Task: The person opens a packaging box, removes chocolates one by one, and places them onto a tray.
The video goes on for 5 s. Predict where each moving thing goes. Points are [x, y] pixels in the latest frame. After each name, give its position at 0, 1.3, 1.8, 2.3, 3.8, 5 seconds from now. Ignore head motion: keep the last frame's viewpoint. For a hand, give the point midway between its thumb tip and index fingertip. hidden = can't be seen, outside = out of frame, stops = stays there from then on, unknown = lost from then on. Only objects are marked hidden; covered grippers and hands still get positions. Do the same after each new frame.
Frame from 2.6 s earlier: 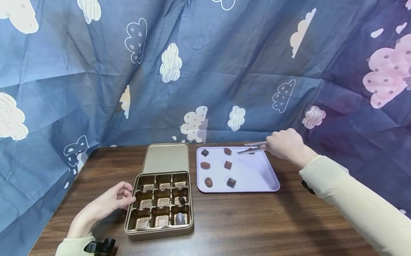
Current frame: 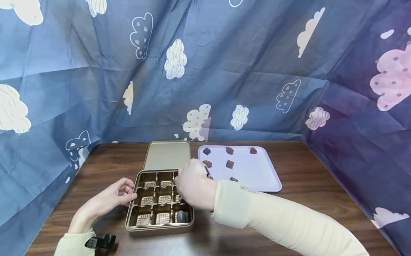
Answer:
metal tongs: [207, 173] [198, 184] [200, 183] [214, 172] [281, 170] [267, 167]
dark heart-shaped chocolate: hidden [179, 191] [178, 189] [187, 175] [256, 163] [256, 163]
right hand: [195, 186] [221, 181] [226, 177] [246, 170] [305, 175] [293, 173]

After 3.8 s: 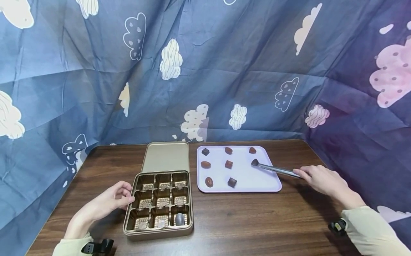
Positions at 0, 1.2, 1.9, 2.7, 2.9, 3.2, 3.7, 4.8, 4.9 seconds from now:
metal tongs: [280, 170] [266, 167] [220, 193] [188, 215] [184, 213] [182, 214] [185, 212] [211, 185] [220, 180]
dark oval chocolate: [179, 219] [179, 219] [179, 219] [179, 219] [179, 219] [179, 219] [180, 218] [188, 193] [197, 187]
right hand: [305, 175] [292, 173] [252, 193] [211, 207] [209, 204] [207, 205] [208, 200] [241, 183] [252, 181]

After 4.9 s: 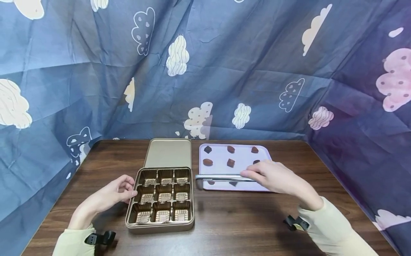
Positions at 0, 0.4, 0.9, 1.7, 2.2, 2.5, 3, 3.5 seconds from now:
metal tongs: [223, 178] [264, 174] [283, 179] [284, 183] [287, 180] [287, 178] [288, 176] hidden
dark oval chocolate: [199, 183] [239, 171] [259, 175] [262, 179] stops
right hand: [254, 180] [288, 179] [305, 185] [307, 188] [313, 188] [312, 187] [312, 184] unknown

